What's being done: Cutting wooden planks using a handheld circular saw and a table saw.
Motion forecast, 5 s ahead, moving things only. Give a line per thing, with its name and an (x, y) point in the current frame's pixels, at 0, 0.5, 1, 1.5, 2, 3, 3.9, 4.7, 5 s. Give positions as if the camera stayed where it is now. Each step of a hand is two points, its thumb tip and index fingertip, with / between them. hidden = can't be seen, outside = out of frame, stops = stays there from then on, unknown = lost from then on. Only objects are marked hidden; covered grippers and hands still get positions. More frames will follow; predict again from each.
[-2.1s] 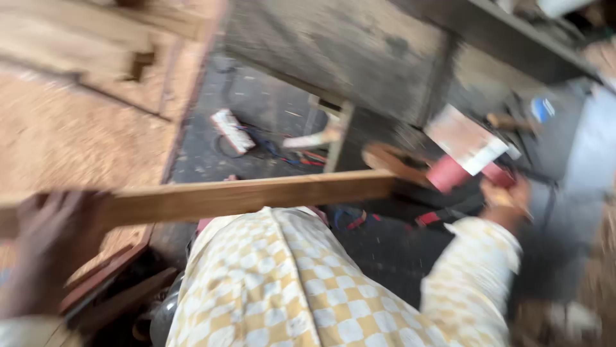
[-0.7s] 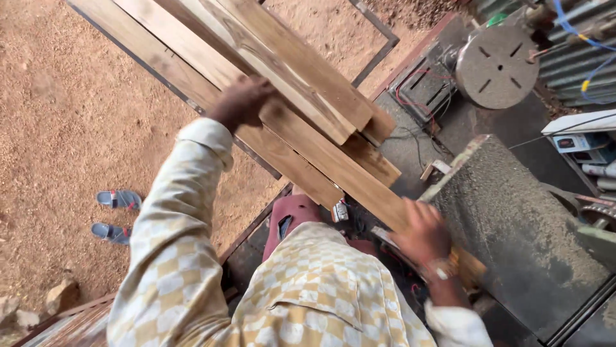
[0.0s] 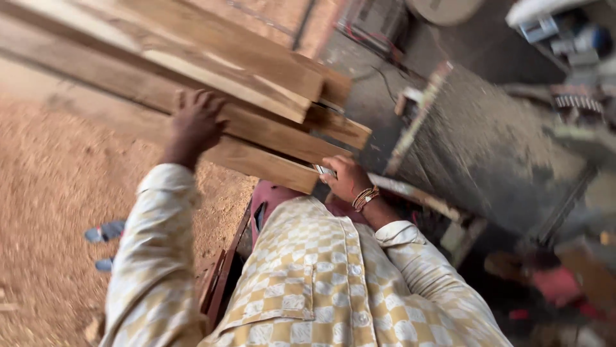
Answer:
pale plank with dark grain: (164, 56) (164, 56) (164, 56) (164, 56) (164, 56) (164, 56) (168, 59) (146, 59) (113, 68)
yellowish plank with brown end: (339, 127) (339, 127) (325, 122) (313, 117) (306, 121) (338, 114) (320, 126) (293, 102) hidden
left hand: (229, 124)/(225, 98) (241, 117)/(240, 105) (249, 108)/(247, 94) (256, 118)/(254, 83) (242, 123)/(242, 101) (285, 150)/(286, 128) (267, 114)/(268, 83) (284, 108)/(276, 91) (213, 116)/(185, 104)
right hand: (322, 177)/(325, 162) (336, 146)/(352, 129) (344, 134)/(362, 134) (340, 129)/(347, 135) (338, 137)/(336, 145) (370, 138)/(341, 136) (337, 143)/(334, 145) (295, 123)/(292, 118) (296, 125)/(291, 126)

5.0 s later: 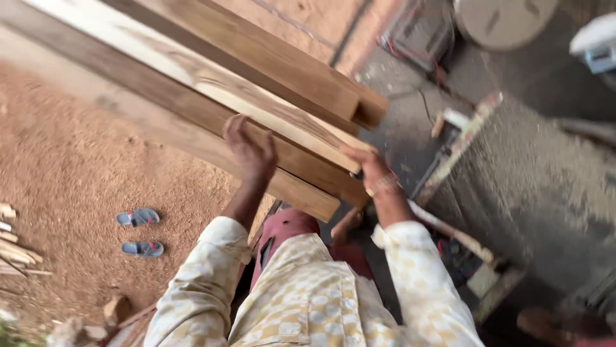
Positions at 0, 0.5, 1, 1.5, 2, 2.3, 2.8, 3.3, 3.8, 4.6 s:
pale plank with dark grain: (183, 69) (196, 69) (335, 160) (466, 260) (473, 246) (508, 287) (523, 304) (543, 300) (551, 303) (571, 304)
yellowish plank with brown end: hidden hidden hidden hidden hidden (495, 284) (505, 305) (528, 300) (537, 303) (550, 297)
left hand: (269, 130)/(245, 116) (172, 56)/(192, 33) (365, 208)/(374, 197) (472, 321)/(479, 305) (467, 300)/(459, 301) outside (506, 330)/(540, 341) (527, 322)/(547, 327) (536, 325)/(560, 328) (541, 336)/(582, 326)
right hand: (347, 150)/(341, 147) (396, 182)/(392, 171) (498, 346)/(490, 327) outside outside outside outside outside outside outside

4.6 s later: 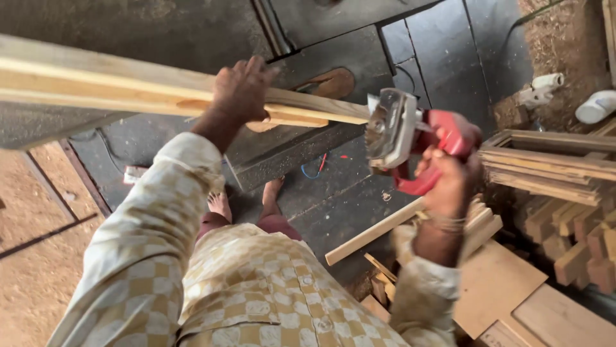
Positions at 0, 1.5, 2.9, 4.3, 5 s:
red handheld circular saw: (416, 140) (380, 134) (388, 134) (380, 86) (427, 176)
left hand: (269, 121)/(277, 74) (269, 104)/(271, 91) (260, 100)/(264, 90) (260, 108)/(257, 89) (137, 87)/(136, 60)
right hand: (437, 152)/(436, 129) (383, 152)/(389, 149) (399, 145)/(406, 137) (383, 95)/(394, 85) (430, 196)/(449, 187)

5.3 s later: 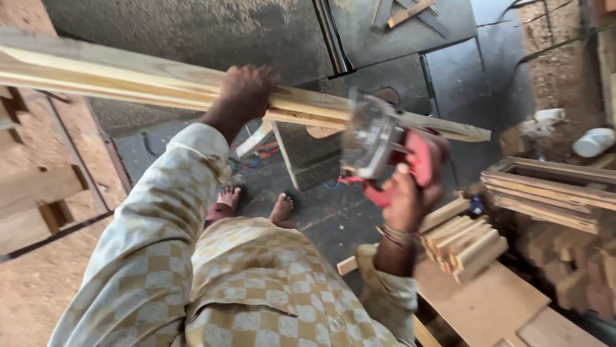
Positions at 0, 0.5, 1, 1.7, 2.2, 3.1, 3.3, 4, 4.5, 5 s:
pale plank with dark grain: (217, 85) (213, 77) (211, 77) (206, 74) (201, 72) (206, 78) (206, 76) stops
red handheld circular saw: (390, 149) (366, 140) (365, 135) (366, 125) (367, 111) (367, 144) (367, 141) (370, 129) (372, 116) (374, 80)
right hand: (404, 166)/(418, 154) (368, 158)/(375, 154) (367, 151)/(372, 148) (370, 143)/(375, 141) (369, 129)/(376, 125) (368, 163)/(374, 159) (369, 159)/(376, 156) (372, 147)/(379, 144) (375, 136)/(381, 133) (379, 89)/(387, 83)

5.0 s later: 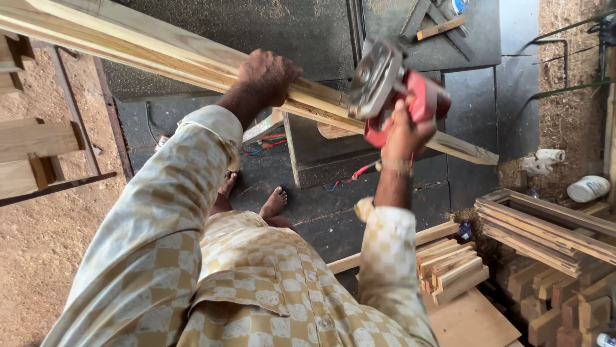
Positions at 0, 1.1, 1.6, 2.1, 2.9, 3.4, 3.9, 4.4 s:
pale plank with dark grain: (221, 61) (229, 64) (265, 47) (328, 16) (216, 76) (198, 61) (216, 60) (234, 59)
red handheld circular saw: (397, 92) (459, 287) (486, 271) (478, 261) (478, 268) (458, 178) (423, 146) (424, 136)
left hand: (284, 95)/(290, 79) (259, 58)/(245, 55) unknown
right hand: (400, 101)/(409, 96) (468, 295)/(472, 292) (494, 281)/(509, 289) (488, 273)/(503, 267) (484, 295)/(494, 288) (464, 199)/(476, 187) (422, 164)/(426, 166) (428, 156)/(432, 155)

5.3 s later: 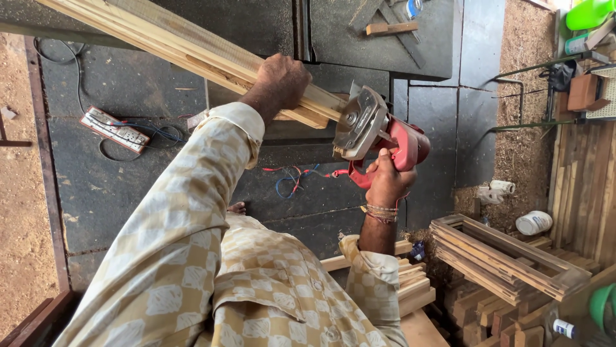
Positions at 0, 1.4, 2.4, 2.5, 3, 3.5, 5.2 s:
pale plank with dark grain: (197, 40) (198, 40) (199, 38) (196, 39) (135, 15) (208, 48) (58, 61)
red handheld circular saw: (379, 133) (379, 143) (387, 106) (389, 98) (405, 88) (368, 58) (345, 53)
left hand: (295, 92)/(295, 85) (296, 88)/(296, 79) (290, 90)/(295, 78) (291, 94)/(294, 81) (293, 102)/(294, 90) (292, 104)/(309, 70) (82, 68)/(100, 59)
right hand: (384, 149)/(386, 150) (381, 162)/(386, 159) (393, 121)/(399, 118) (396, 109)/(403, 106) (432, 91)/(429, 99) (412, 54)/(412, 63) unknown

